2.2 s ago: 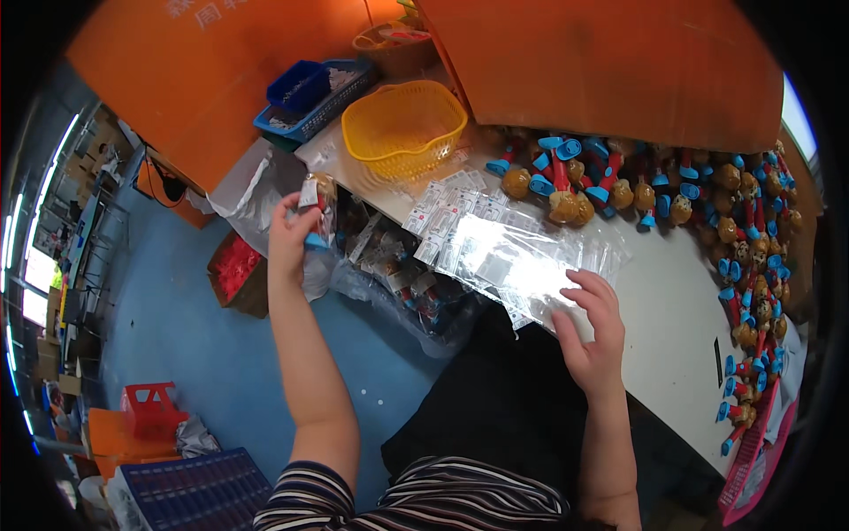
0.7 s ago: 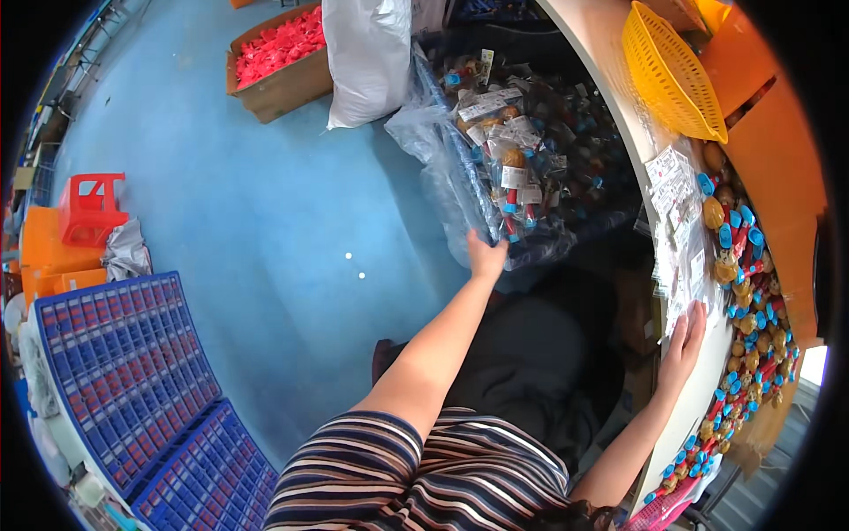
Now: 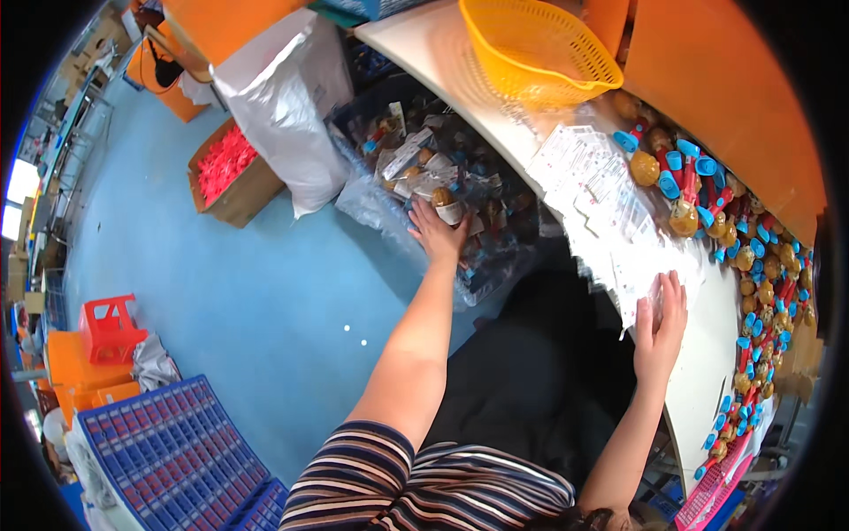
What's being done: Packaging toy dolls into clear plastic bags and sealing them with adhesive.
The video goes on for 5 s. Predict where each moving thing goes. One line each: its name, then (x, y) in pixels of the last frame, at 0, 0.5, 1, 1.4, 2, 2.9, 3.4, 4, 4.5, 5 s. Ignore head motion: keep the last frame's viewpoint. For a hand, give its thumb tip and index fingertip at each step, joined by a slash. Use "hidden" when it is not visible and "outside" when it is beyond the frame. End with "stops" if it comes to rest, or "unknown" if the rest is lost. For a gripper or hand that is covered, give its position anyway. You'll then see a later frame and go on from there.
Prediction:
plastic-lined crate of bagged dolls: (431, 186) (394, 189) (402, 190) (439, 214) stops
red toy doll with brown head: hidden hidden hidden hidden (775, 306) (775, 306) (775, 306) (767, 285) (766, 332) (760, 353)
left hand: (474, 214)/(423, 197) (513, 171)/(487, 158) (451, 208)/(431, 197) (494, 251)/(476, 218) (648, 331)/(650, 309) (658, 328)/(661, 314) (646, 332)/(649, 324) stops
right hand: (650, 303)/(667, 278) (645, 322)/(669, 287) (643, 326)/(669, 292) (640, 315)/(666, 289) (661, 323)/(653, 328) (663, 321)/(651, 318) (750, 332)/(746, 333) (747, 282)/(765, 276) (737, 331)/(765, 316) (730, 353)/(765, 331)

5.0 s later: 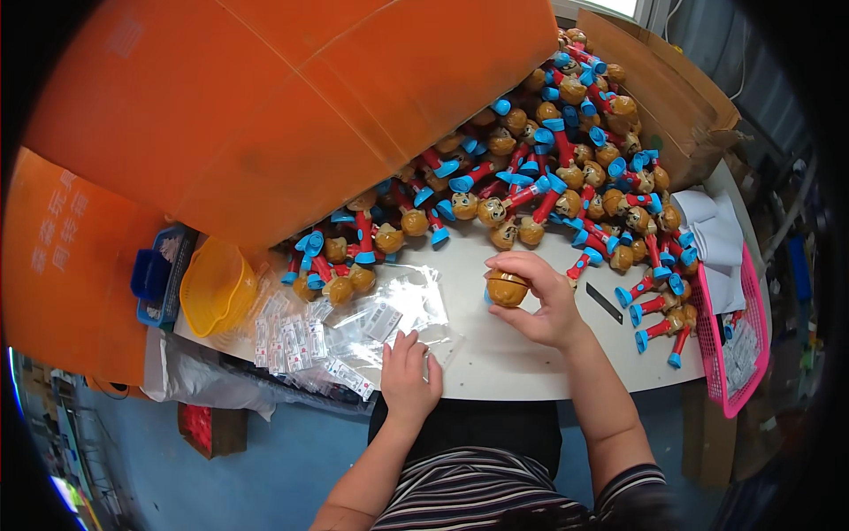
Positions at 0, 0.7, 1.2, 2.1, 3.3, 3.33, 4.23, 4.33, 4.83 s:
red toy doll with brown head: (505, 288) (510, 312) (750, 307) (728, 337) stops
red toy doll with brown head: (574, 271) (574, 271) (574, 271) (566, 276) (468, 321) (466, 320) (453, 351) (448, 355) (434, 369)
left hand: (431, 358)/(424, 348) (430, 358)/(423, 347) (426, 360)/(421, 349) (425, 361)/(419, 354) (429, 350)/(424, 346) (430, 351)/(425, 346) (427, 361)/(422, 351) (413, 357)/(409, 348) (428, 358)/(423, 353)
right hand: (493, 311)/(502, 256) (497, 335)/(501, 289) (736, 295)/(754, 285) (585, 278)/(580, 264) (464, 322)/(477, 319) (464, 321)/(478, 319) (438, 346)/(462, 345) (440, 353)/(464, 351) (497, 370)/(484, 351)

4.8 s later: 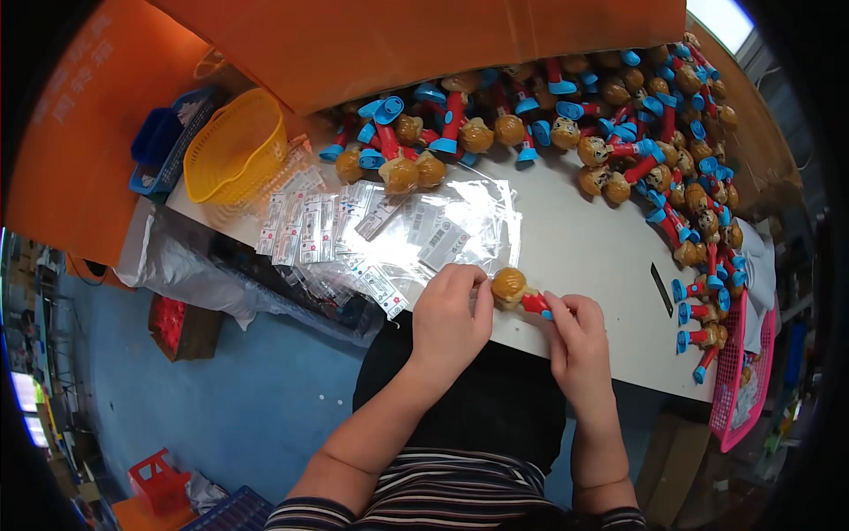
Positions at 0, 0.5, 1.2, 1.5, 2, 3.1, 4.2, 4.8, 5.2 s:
red toy doll with brown head: (523, 296) (527, 287) (525, 307) (509, 303) (498, 300) (465, 270) (460, 266) (465, 264) (459, 267)
clear plastic bag with label: (435, 243) (448, 244) (465, 255) (474, 256) (470, 258) (462, 259) stops
thin adhesive backing strip: hidden hidden hidden hidden hidden hidden (494, 349) (222, 144) hidden
left hand: (483, 288)/(480, 281) (499, 294)/(496, 285) (505, 306)/(502, 295) (509, 317)/(512, 308) (506, 321)/(506, 313) (470, 342)/(483, 329) (488, 360)/(487, 352) (226, 144)/(234, 151) (398, 288)/(403, 273)
right hand: (556, 324)/(552, 297) (547, 323)/(549, 302) (544, 352)/(559, 330) (530, 344)/(542, 321) (523, 338)/(534, 325) (510, 326)/(511, 320) (511, 320)/(523, 323) (522, 311)/(537, 318) (534, 335)/(538, 322)

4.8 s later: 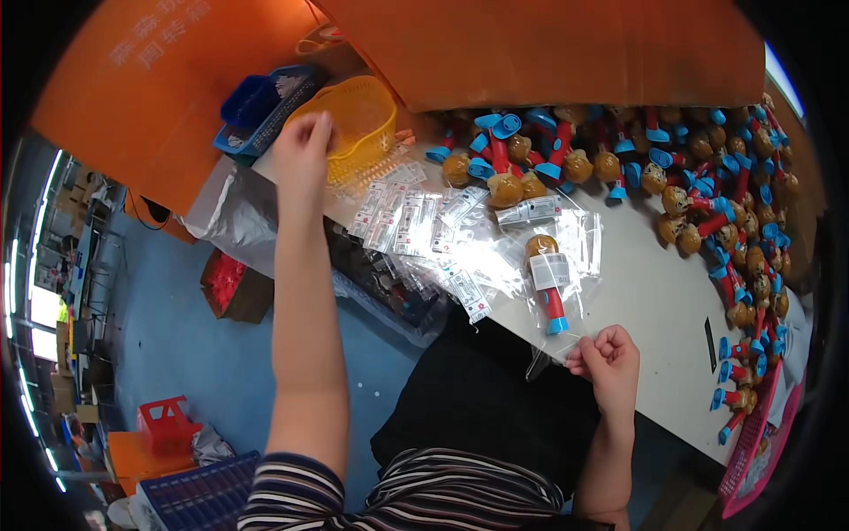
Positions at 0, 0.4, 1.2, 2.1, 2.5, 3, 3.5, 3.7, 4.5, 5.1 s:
red toy doll with brown head: (549, 281) (544, 284) (545, 289) (541, 301) (542, 300) (548, 298) (441, 320) (334, 306) hidden hidden
clear plastic bag with label: (548, 272) (543, 274) (543, 276) (539, 294) (540, 292) (547, 291) (438, 313) (333, 294) hidden hidden
clear plastic bag with label: hidden hidden hidden hidden hidden hidden (542, 262) (542, 262) (531, 283) (538, 278)
left hand: (331, 123)/(337, 131) (484, 293)/(494, 279) (521, 366)/(537, 361) (514, 366)/(516, 358) (527, 354)/(526, 350) (529, 350)/(524, 328) (434, 361)/(426, 316) (336, 321)/(336, 311) (565, 335)/(571, 311) (559, 331)/(562, 324)
right hand: (585, 337)/(597, 346) (591, 361)/(597, 349) (583, 364)/(580, 357) (581, 352)/(587, 349) (577, 347)/(575, 351) (576, 353)/(576, 358) (568, 340)/(571, 315) (597, 316)/(611, 297) (587, 316)/(606, 332) (704, 213)/(702, 188)

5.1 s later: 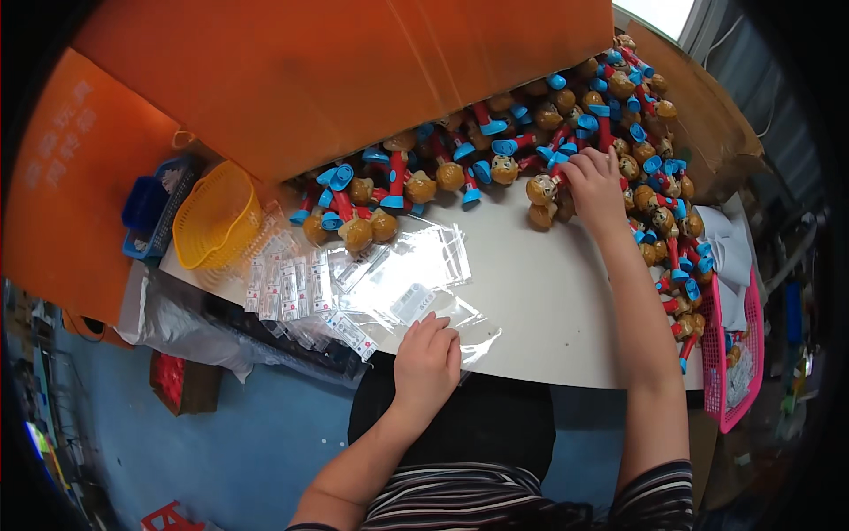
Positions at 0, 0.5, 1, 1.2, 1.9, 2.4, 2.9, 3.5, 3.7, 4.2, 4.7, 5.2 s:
red toy doll with brown head: (556, 181) (504, 350) (498, 340) (503, 346) (487, 324) (458, 303) (457, 290) (445, 306) (443, 305) (439, 300) (450, 290) (451, 289)
clear plastic bag with label: (414, 301) (418, 295) (420, 296) (456, 277) (432, 292) (442, 292) (456, 287) (446, 298) (446, 297) (441, 293) (453, 282) (454, 281)
thin adhesive backing strip: hidden hidden hidden hidden hidden hidden hidden hidden hidden (464, 377) (200, 205) hidden
left hand: (454, 341)/(453, 334) (458, 326)/(456, 319) (467, 326)/(467, 318) (486, 331)/(488, 322) (480, 334)/(479, 326) (489, 346)/(491, 335) (485, 363)/(488, 347) (475, 388)/(476, 379) (487, 386)/(487, 374) (451, 390)/(444, 389) (202, 206)/(194, 209) (418, 370)/(422, 339)
right hand: (573, 178)/(563, 156) (519, 360)/(517, 350) (505, 355)/(511, 342) (503, 352)/(511, 339) (526, 358)/(534, 338) (507, 340)/(517, 326) (484, 341)/(490, 313) (491, 366)/(488, 366) (496, 364)/(488, 369) (503, 344)/(495, 350) (505, 343)/(500, 349) (527, 347)/(522, 329)

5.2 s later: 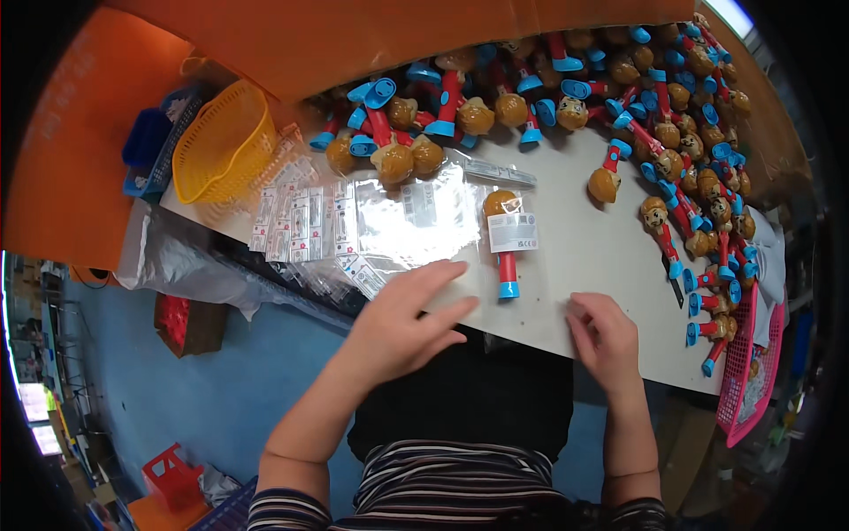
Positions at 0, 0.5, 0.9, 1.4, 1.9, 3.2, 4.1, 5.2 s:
red toy doll with brown head: (505, 243) (504, 245) (501, 250) (504, 264) (507, 264) (238, 315) hidden hidden
clear plastic bag with label: (511, 235) (509, 237) (506, 244) (508, 257) (513, 256) (235, 308) hidden hidden
clear plastic bag with label: hidden hidden hidden hidden hidden (433, 207) (434, 211) (442, 241)
left hand: (455, 334)/(467, 300) (485, 337)/(496, 324) (476, 331)/(476, 325) (480, 327)/(474, 325) (485, 302)/(477, 282) (242, 328)/(224, 331) (457, 237)/(450, 234) (484, 271)/(483, 259)
right hand: (572, 320)/(572, 300) (553, 324)/(547, 311) (550, 324)/(549, 314) (549, 319)/(548, 322) (542, 313)/(538, 311) (531, 303)/(529, 305) (553, 247)/(545, 245) (512, 259)/(497, 273)

